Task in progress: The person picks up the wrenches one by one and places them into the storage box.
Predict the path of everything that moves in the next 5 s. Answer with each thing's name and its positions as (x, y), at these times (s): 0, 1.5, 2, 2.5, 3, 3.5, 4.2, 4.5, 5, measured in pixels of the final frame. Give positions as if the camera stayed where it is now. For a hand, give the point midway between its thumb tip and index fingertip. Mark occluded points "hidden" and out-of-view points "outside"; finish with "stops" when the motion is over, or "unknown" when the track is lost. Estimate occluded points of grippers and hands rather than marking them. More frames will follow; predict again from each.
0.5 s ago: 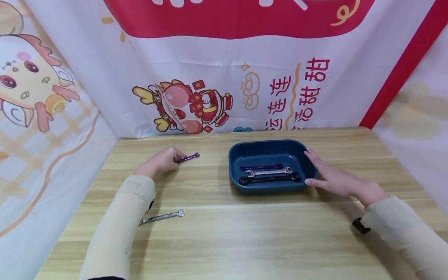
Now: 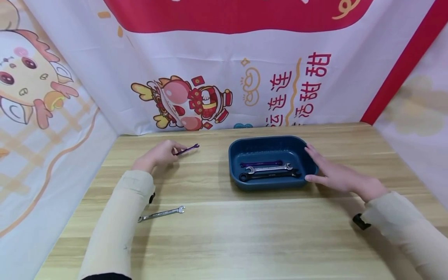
small purple wrench: (184, 151) (193, 153) (199, 153) (205, 151) (210, 149) (215, 148) (235, 148) (242, 149) (252, 148)
left hand: (179, 153) (189, 157) (194, 156) (198, 154) (202, 152) (210, 151) (228, 150) (235, 151) (244, 150)

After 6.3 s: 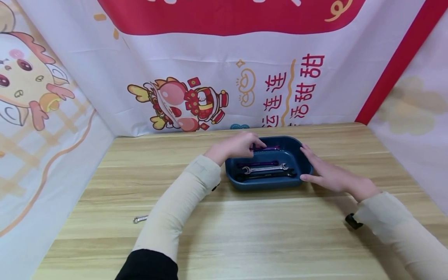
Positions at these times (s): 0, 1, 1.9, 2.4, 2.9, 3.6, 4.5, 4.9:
small purple wrench: (262, 149) (262, 152) (260, 156) (260, 158) stops

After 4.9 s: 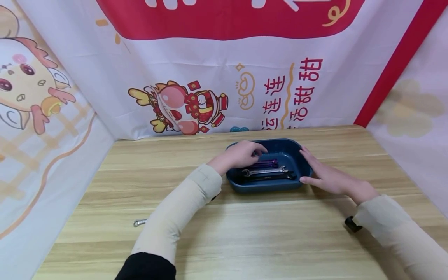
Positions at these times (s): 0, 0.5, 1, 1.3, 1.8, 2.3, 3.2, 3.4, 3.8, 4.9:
small silver wrench: (144, 221) (144, 221) (144, 221) (144, 221) (144, 221) (144, 221) (144, 221) (144, 221) (158, 217) (160, 213)
left hand: (260, 155) (256, 151) (247, 149) (238, 153) (225, 164) (204, 176) (170, 202) (164, 209) (162, 213) (158, 213)

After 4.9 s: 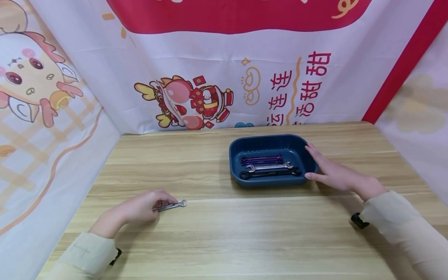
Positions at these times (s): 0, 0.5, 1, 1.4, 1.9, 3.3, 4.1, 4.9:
small silver wrench: (165, 207) (165, 207) (166, 204) (167, 203) (171, 195) (186, 174) (195, 169) (206, 162)
left hand: (163, 207) (163, 207) (163, 203) (163, 202) (168, 195) (183, 177) (192, 171) (203, 165)

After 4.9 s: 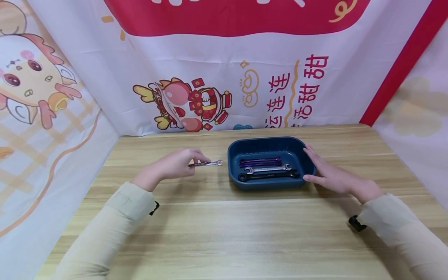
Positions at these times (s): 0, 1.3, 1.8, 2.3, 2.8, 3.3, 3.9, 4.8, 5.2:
small silver wrench: (203, 164) (230, 156) (237, 154) (244, 151) (255, 149) (261, 149) (265, 151) (264, 154) (263, 157)
left hand: (201, 167) (226, 157) (233, 156) (238, 152) (249, 150) (255, 150) (261, 152) (260, 156) (260, 158)

